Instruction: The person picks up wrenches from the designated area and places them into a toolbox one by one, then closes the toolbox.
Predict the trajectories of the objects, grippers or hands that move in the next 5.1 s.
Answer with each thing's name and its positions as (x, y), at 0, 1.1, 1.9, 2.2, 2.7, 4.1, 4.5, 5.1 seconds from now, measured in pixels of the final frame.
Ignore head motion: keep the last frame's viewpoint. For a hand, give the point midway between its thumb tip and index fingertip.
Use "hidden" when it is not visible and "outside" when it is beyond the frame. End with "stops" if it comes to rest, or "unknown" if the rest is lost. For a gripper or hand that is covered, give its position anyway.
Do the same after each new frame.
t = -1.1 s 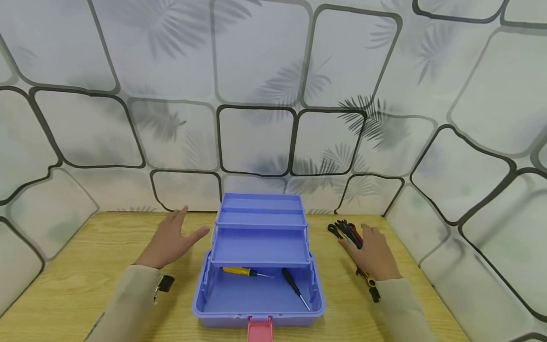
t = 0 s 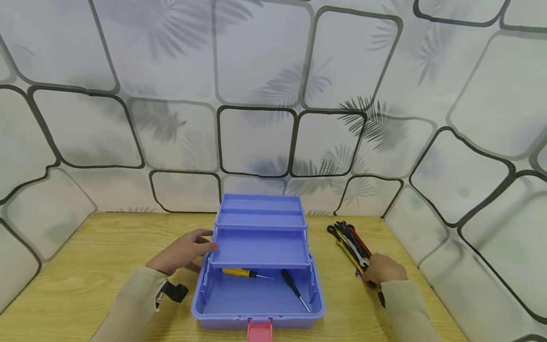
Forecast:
silver wrench: (355, 249) (354, 248) (352, 245) (352, 246) (352, 246) (349, 242) (348, 236) (343, 228)
right hand: (364, 278) (365, 264) (361, 258) (362, 259) (361, 256) (355, 248) (352, 242) (348, 237)

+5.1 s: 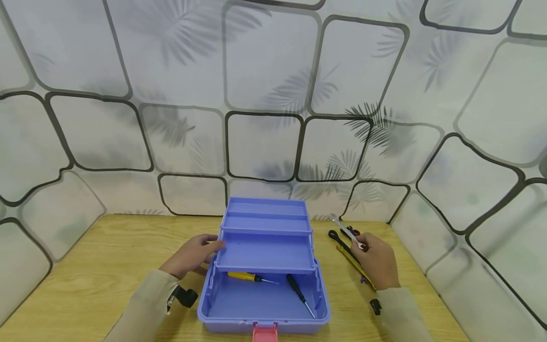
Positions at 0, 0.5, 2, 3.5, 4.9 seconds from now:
silver wrench: (349, 233) (343, 231) (336, 231) (318, 239) (283, 253)
right hand: (354, 242) (350, 242) (343, 242) (329, 248) (297, 255)

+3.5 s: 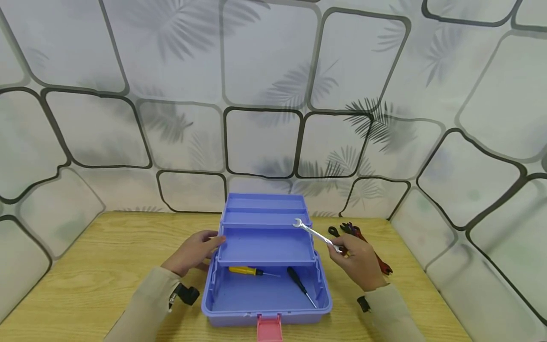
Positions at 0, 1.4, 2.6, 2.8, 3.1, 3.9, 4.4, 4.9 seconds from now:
silver wrench: (318, 236) (283, 250) (279, 258) stops
gold wrench: (354, 260) (354, 260) (354, 260) (354, 260) (354, 260) (355, 260) (354, 259) (342, 261)
right hand: (329, 245) (296, 252) (339, 229) (357, 245) (365, 266) (363, 270) (360, 270) (351, 270)

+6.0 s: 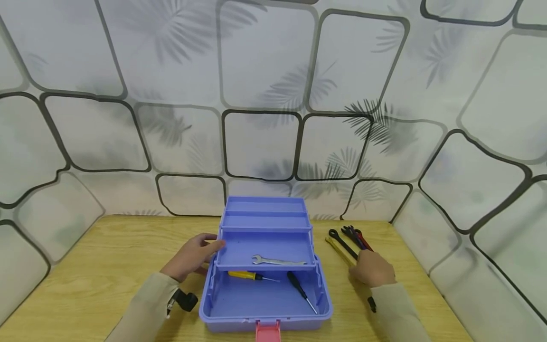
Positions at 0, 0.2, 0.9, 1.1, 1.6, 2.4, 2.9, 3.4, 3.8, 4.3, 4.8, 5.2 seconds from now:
gold wrench: (346, 257) (345, 255) (342, 254) (342, 253) (343, 250) (343, 249) (342, 248) (341, 246) (337, 250) (336, 248) (336, 233) (337, 236)
right hand: (356, 271) (354, 269) (351, 270) (350, 270) (353, 265) (349, 259) (349, 257) (347, 253) (346, 259) (343, 254) (346, 241) (346, 239)

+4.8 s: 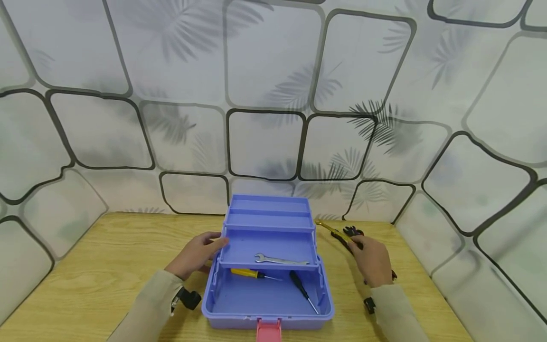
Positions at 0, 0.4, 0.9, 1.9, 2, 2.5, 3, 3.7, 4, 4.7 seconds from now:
gold wrench: (339, 234) (340, 236) (342, 237) (342, 220) (342, 220) (321, 231) (309, 240) (294, 251) (287, 251) (280, 252)
right hand: (348, 241) (348, 239) (348, 241) (351, 227) (350, 227) (333, 236) (320, 243) (307, 252) (299, 253) (292, 253)

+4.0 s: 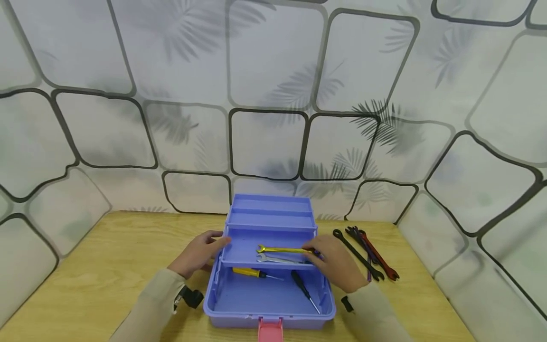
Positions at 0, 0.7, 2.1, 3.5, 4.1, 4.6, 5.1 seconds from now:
right hand: (301, 252) (294, 253) (374, 275) (366, 274) (366, 273) (363, 266) (361, 266)

